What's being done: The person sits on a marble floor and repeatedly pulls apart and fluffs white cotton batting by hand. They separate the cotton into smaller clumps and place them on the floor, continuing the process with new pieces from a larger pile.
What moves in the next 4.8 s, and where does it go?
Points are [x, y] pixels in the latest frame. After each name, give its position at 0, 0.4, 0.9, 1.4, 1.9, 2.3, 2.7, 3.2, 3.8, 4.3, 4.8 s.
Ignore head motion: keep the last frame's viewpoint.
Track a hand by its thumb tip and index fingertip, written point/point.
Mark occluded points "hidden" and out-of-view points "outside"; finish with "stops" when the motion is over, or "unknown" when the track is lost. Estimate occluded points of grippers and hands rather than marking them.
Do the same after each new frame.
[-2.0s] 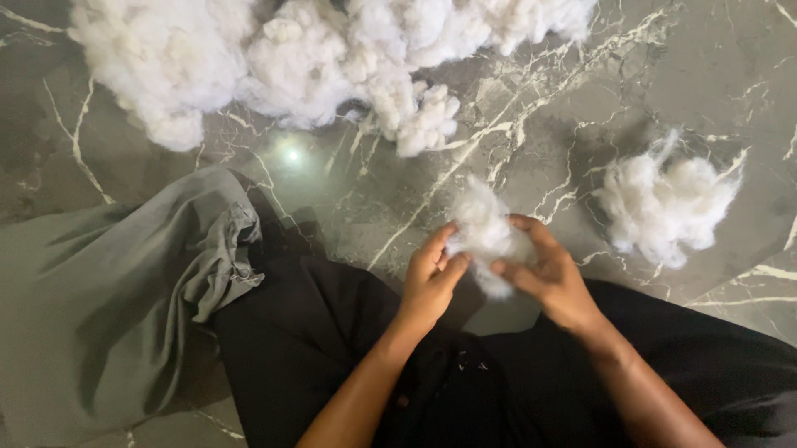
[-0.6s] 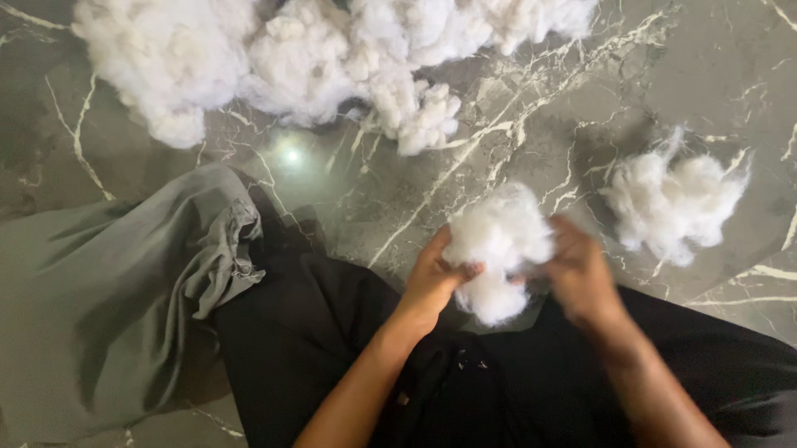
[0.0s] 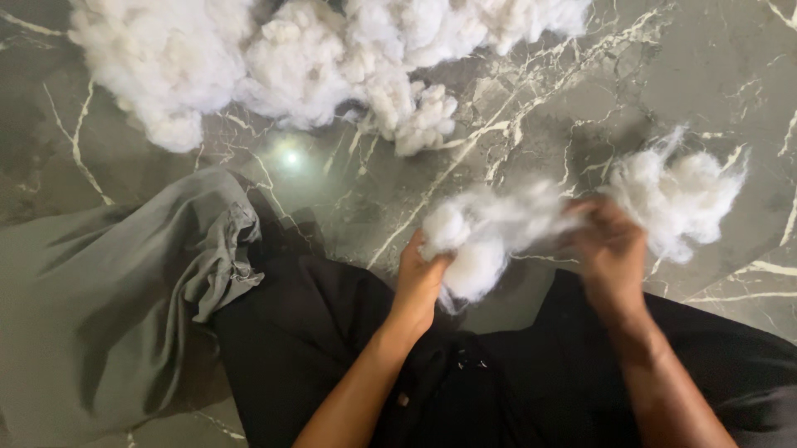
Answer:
fluffy white cotton tuft: [486, 236] [497, 239] [480, 266] [475, 259] [494, 257] [475, 276] [471, 270] [475, 270] [470, 271] [482, 259] [478, 278]
left hand: [453, 255]/[447, 223] [466, 263]/[453, 231] [480, 267]/[483, 244] [481, 271]/[476, 235] [480, 275]/[477, 234] [464, 263]/[473, 247] [461, 272]/[466, 253] [480, 282]/[474, 254] [471, 271]/[466, 245] [483, 271]/[468, 229] [461, 281]/[478, 266]
right hand: [576, 235]/[563, 218] [558, 214]/[569, 202] [527, 262]/[510, 250] [503, 264]/[502, 247] [572, 240]/[539, 227] [552, 223]/[553, 221] [493, 278]/[496, 260] [515, 271]/[508, 273] [495, 279]/[491, 264] [531, 255]/[525, 230] [551, 238]/[539, 224]

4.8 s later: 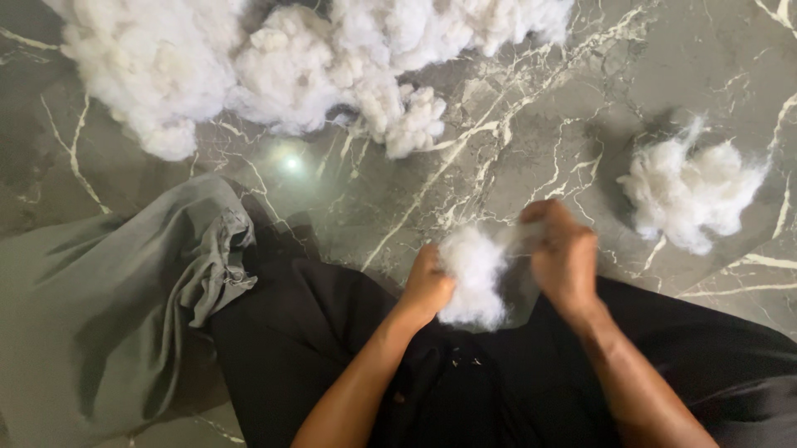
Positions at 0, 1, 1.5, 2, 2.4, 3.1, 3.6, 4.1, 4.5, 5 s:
fluffy white cotton tuft: [473, 274] [511, 230] [500, 228] [473, 238] [555, 188] [517, 254] [481, 266] [536, 250] [486, 231] [495, 252]
left hand: [457, 278]/[473, 262] [472, 258]/[478, 249] [486, 261]/[476, 262] [488, 269]/[465, 221] [484, 272]/[459, 243] [458, 278]/[466, 275] [484, 274]/[478, 241] [488, 277]/[499, 249] [508, 282]/[483, 233] [479, 276]/[487, 257]
right hand: [545, 232]/[532, 218] [573, 216]/[575, 193] [522, 233]/[519, 221] [470, 276]/[479, 233] [556, 213]/[567, 187] [587, 206]/[593, 193] [499, 257]/[491, 232] [607, 181]/[610, 180] [503, 251]/[504, 216] [542, 230]/[543, 206]

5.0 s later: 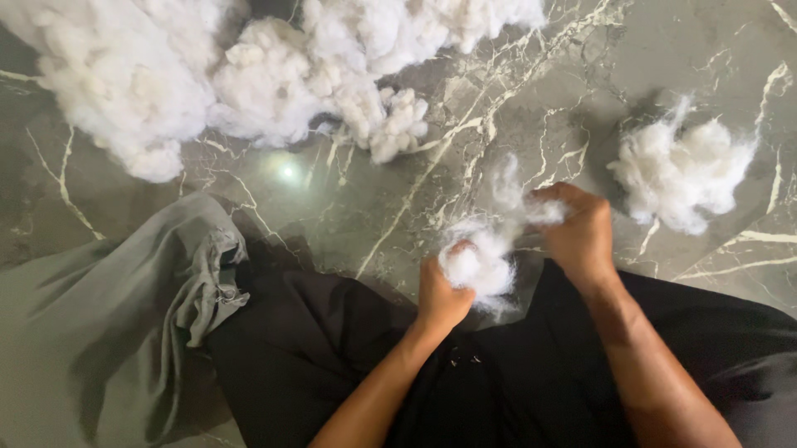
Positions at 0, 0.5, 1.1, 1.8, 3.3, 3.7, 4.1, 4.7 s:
fluffy white cotton tuft: [486, 249] [479, 230] [735, 130] [703, 161] hidden hidden hidden hidden
small lumpy cotton clump: [397, 123] [397, 123] [397, 123] [397, 123] [397, 123] [409, 167] [441, 267] [530, 246]
large lumpy cotton clump: [265, 83] [265, 83] [265, 83] [265, 83] [265, 83] [304, 106] [379, 144] [303, 121]
left hand: [472, 274]/[478, 254] [462, 270]/[454, 238] [457, 270]/[466, 234] [465, 265]/[476, 239] [418, 222]/[419, 212] [398, 213]/[393, 206] [424, 208]/[433, 199] [461, 247]/[417, 201]
right hand: [531, 224]/[530, 199] [551, 201]/[563, 171] [688, 206]/[722, 149] [721, 226]/[796, 150] [412, 179]/[387, 122] [404, 190]/[393, 174] [435, 287]/[416, 248] [561, 237]/[529, 218]

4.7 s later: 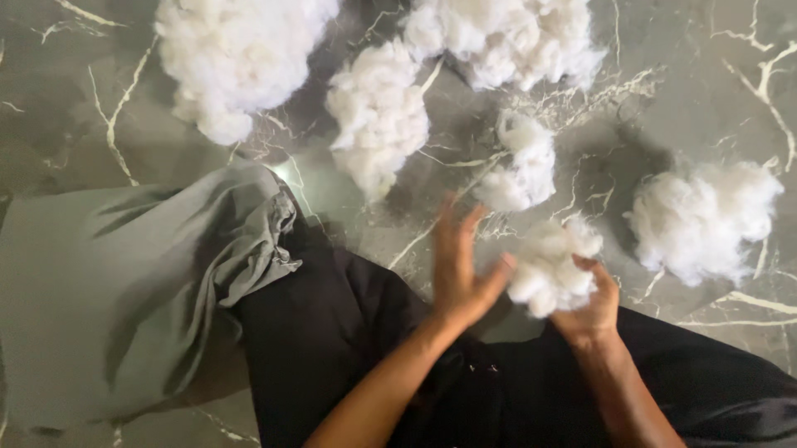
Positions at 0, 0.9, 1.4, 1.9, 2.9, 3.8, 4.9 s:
small lumpy cotton clump: [552, 265] [513, 285] [490, 257] [457, 229] [455, 217] stops
small wispy cotton clump: [521, 165] [521, 165] [606, 128] [526, 205] [539, 280] [505, 276] [488, 258]
left hand: [503, 253]/[471, 205] [516, 294]/[516, 251] [481, 254]/[477, 230] [435, 225]/[420, 200] [491, 288]/[500, 294] [506, 290]/[508, 280] [488, 279]/[493, 264]
right hand: [585, 259]/[553, 241] [523, 279]/[516, 271] [567, 148]/[586, 121] [516, 205]/[523, 181] [597, 227]/[590, 218] [557, 238]/[566, 227] [525, 268]/[523, 251]

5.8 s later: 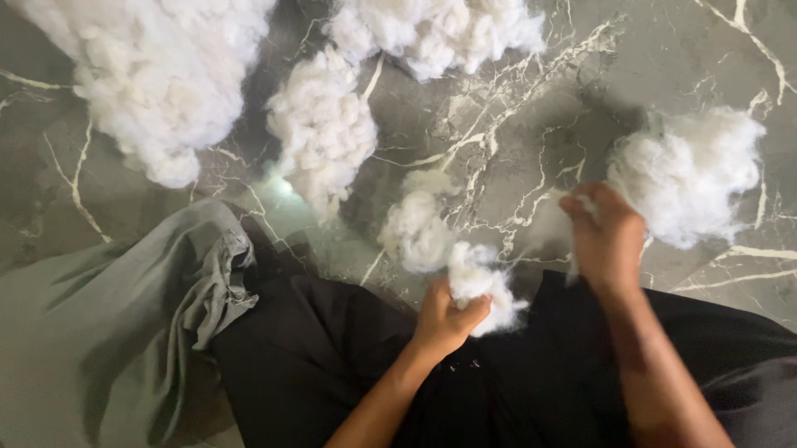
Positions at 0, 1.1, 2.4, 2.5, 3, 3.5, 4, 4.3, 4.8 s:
small wispy cotton clump: [483, 286] [486, 278] [479, 256] [482, 254] [485, 263] [485, 269] [515, 288] [512, 286] [484, 273]
left hand: [486, 295]/[491, 289] [483, 289]/[487, 284] [465, 264]/[460, 240] [487, 278]/[478, 244] [486, 277]/[489, 257] [482, 282]/[477, 253] [498, 304]/[501, 289] [498, 299]/[496, 283] [491, 282]/[486, 261]
right hand: [561, 224]/[554, 208] [561, 213]/[543, 216] [522, 266]/[521, 252] [515, 270]/[513, 253] [579, 211]/[548, 222] [513, 274]/[504, 253] [550, 238]/[541, 227] [535, 265]/[519, 259] [508, 275]/[504, 256]

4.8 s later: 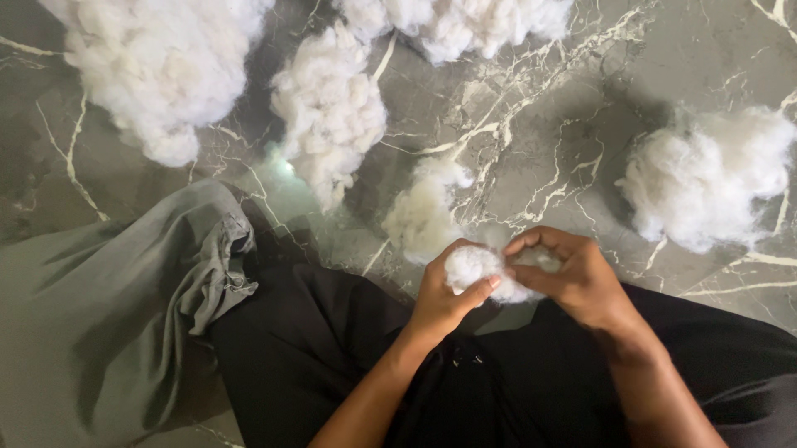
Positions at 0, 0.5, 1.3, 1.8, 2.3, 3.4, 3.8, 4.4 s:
small wispy cotton clump: [488, 271] [496, 271] [493, 229] [526, 216] [476, 258] [479, 248] [499, 258] [502, 265]
left hand: [495, 281]/[490, 259] [479, 269]/[481, 268] [451, 260]/[462, 234] [469, 252]/[488, 239] [475, 271]/[469, 243] [437, 273]/[439, 233] [479, 283]/[475, 277] [480, 285]/[475, 289]
right hand: [512, 274]/[509, 254] [562, 220]/[568, 209] [545, 241]/[541, 212] [571, 212]/[570, 196] [494, 265]/[488, 236] [570, 225]/[562, 202] [517, 242]/[518, 223] [529, 224]/[538, 208]

